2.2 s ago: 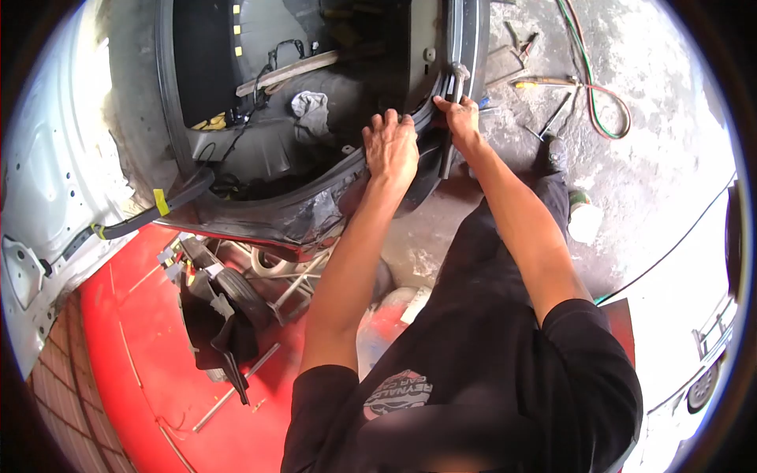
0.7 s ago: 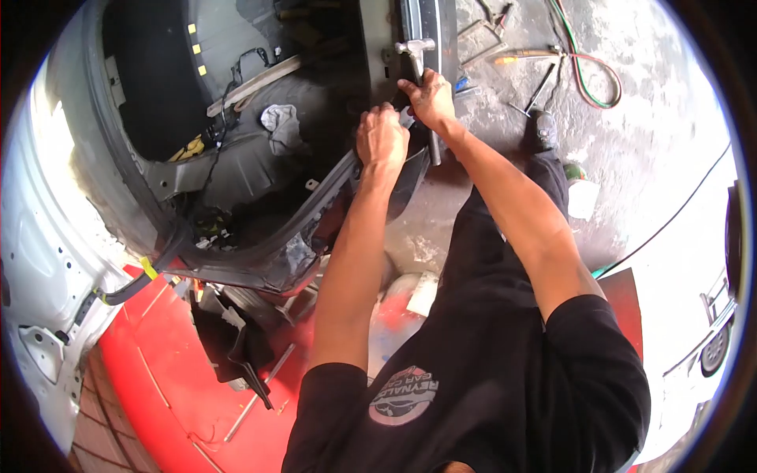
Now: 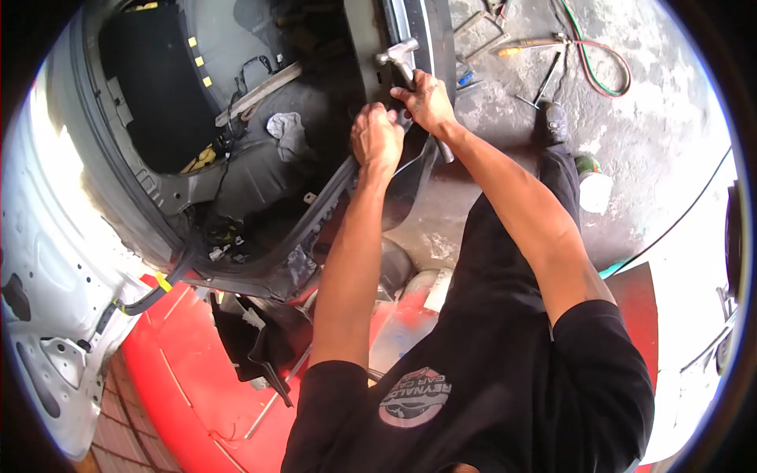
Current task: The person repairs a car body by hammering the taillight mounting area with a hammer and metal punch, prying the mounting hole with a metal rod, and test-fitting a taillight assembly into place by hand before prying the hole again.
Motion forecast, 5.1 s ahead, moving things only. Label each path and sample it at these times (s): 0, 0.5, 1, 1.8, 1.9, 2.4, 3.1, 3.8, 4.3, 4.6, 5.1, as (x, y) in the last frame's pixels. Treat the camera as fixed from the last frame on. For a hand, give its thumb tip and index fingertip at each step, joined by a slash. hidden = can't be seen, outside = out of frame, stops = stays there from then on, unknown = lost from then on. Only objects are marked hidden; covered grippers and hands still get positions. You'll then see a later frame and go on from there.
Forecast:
metal hammer: (419, 98) (534, 161) (570, 197) (580, 204) (580, 201) (573, 197) (570, 201) (568, 198) (566, 198) (563, 202) (562, 207)
left hand: (391, 113)/(383, 112) (395, 106)/(388, 105) (400, 90)/(389, 88) (401, 87)/(390, 93) (408, 84)/(394, 90) (392, 90)/(385, 100) (398, 96)/(389, 93) (397, 90)/(383, 93) (399, 106)/(377, 107) (393, 114)/(378, 118) (382, 133)/(374, 128)
right hand: (392, 91)/(409, 95) (518, 141)/(519, 143) (563, 185)/(561, 189) (575, 188)/(571, 192) (575, 187)/(572, 192) (566, 184)/(564, 189) (565, 188)/(562, 192) (562, 182)/(560, 186) (561, 183)/(559, 186) stops

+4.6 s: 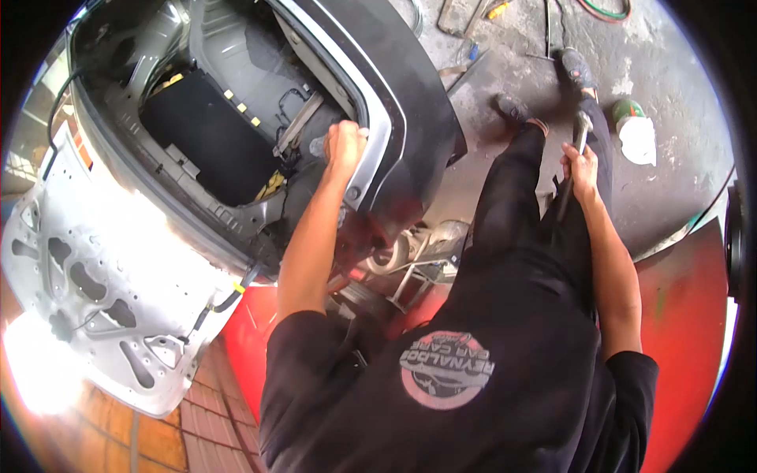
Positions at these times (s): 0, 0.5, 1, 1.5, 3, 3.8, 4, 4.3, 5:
metal hammer: (575, 163) (577, 169) (568, 168) (571, 172) (560, 172) (563, 174) (565, 172) (572, 174) (567, 169)
left hand: (365, 131)/(356, 139) (361, 151)/(357, 147) (352, 172)/(346, 167) (360, 149)/(352, 142) (360, 156)/(353, 151) (360, 155)/(352, 146) (360, 152)/(353, 147) (362, 135)/(358, 137) (365, 122)/(358, 126)
right hand: (565, 145)/(566, 148) (568, 148)/(569, 152) (556, 154)/(557, 157) (562, 155)/(561, 158) (550, 159)/(551, 162) (553, 162)/(552, 165) (556, 157)/(556, 159) (563, 159)/(563, 160) (557, 154)/(558, 157)

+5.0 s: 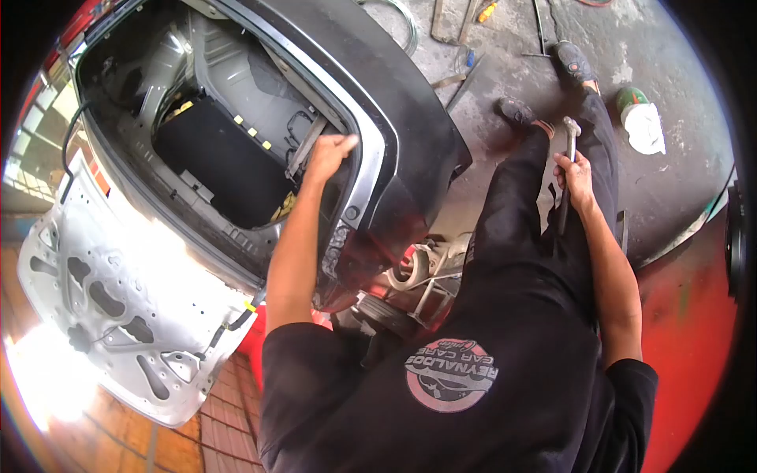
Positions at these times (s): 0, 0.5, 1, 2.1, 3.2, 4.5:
metal hammer: (569, 169) (575, 168) (580, 167) (615, 151) (647, 165) (515, 71)
left hand: (357, 141)/(352, 146) (348, 185)/(340, 175) (341, 206)/(337, 207) (325, 250)/(321, 242) (321, 249)/(315, 258) (530, 144)/(530, 142)
right hand: (556, 154)/(558, 157) (566, 149)/(566, 151) (567, 151)/(569, 153) (599, 127)/(603, 137) (640, 166)/(641, 168) (546, 41)/(555, 37)

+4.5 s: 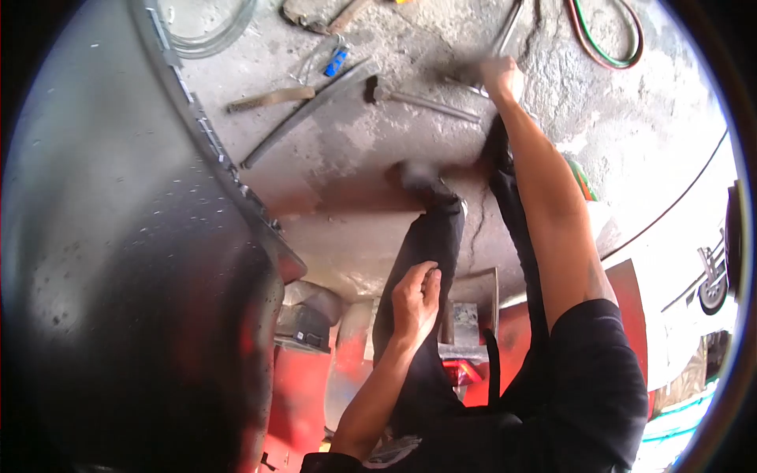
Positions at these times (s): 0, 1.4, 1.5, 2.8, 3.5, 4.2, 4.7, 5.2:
left hand: (437, 273)/(434, 265) outside outside outside outside outside unknown

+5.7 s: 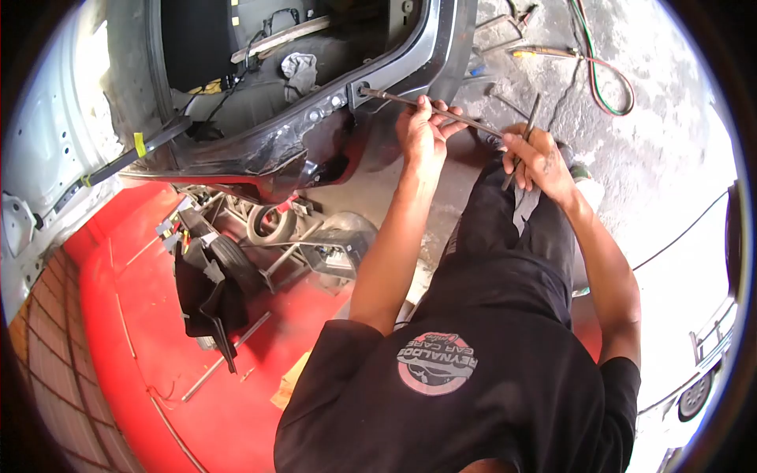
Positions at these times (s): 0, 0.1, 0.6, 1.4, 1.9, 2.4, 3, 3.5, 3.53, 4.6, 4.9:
left hand: (421, 94)/(428, 100) (421, 95)/(428, 100) (415, 92)/(426, 97) (405, 89)/(417, 94) (407, 88)/(415, 93) (405, 88)/(410, 92) (405, 81)/(410, 87) (400, 86)/(409, 89) (400, 85)/(408, 88) (393, 87)/(403, 88) (394, 85)/(401, 87)
right hand: (509, 143)/(512, 162) (513, 141)/(510, 144) (517, 150)/(519, 137) (511, 147)/(510, 153) (535, 150)/(537, 106) (525, 149)/(525, 139) (522, 145)/(503, 114) (517, 112)/(506, 120) (522, 116)/(517, 111) (522, 113)/(515, 142) (536, 136)/(531, 97)

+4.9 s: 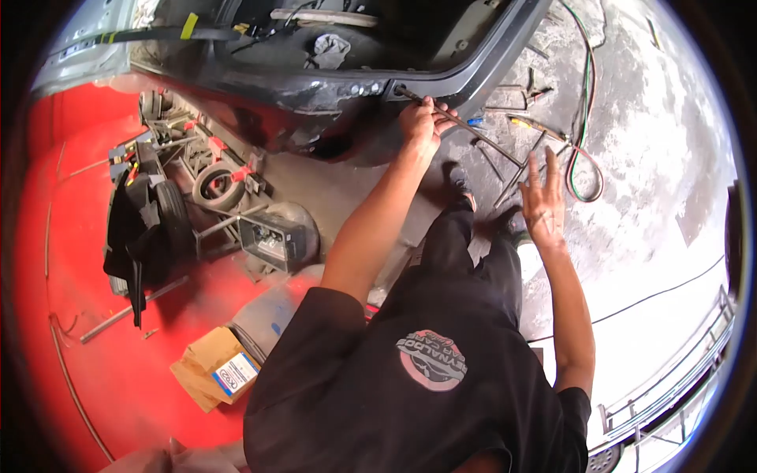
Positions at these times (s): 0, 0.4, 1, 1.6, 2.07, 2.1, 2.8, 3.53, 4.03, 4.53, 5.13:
left hand: (428, 98)/(434, 103) (417, 122)/(416, 119) (399, 110)/(374, 98) (398, 87)/(388, 74) (398, 86)/(388, 73) (398, 86)/(388, 73) (397, 83)/(386, 73) (465, 120)/(471, 127) (464, 115)/(468, 122) (460, 113)/(465, 119) (454, 112)/(459, 118)
right hand: (528, 180)/(538, 149) (517, 163)/(513, 165) (519, 168)/(517, 152) (515, 173)/(521, 172) (524, 164)/(528, 148) (525, 163)/(532, 144) (518, 155)/(511, 170) (523, 184)/(528, 156) (526, 153)/(511, 170) (514, 163)/(511, 170) (512, 174)/(515, 166)

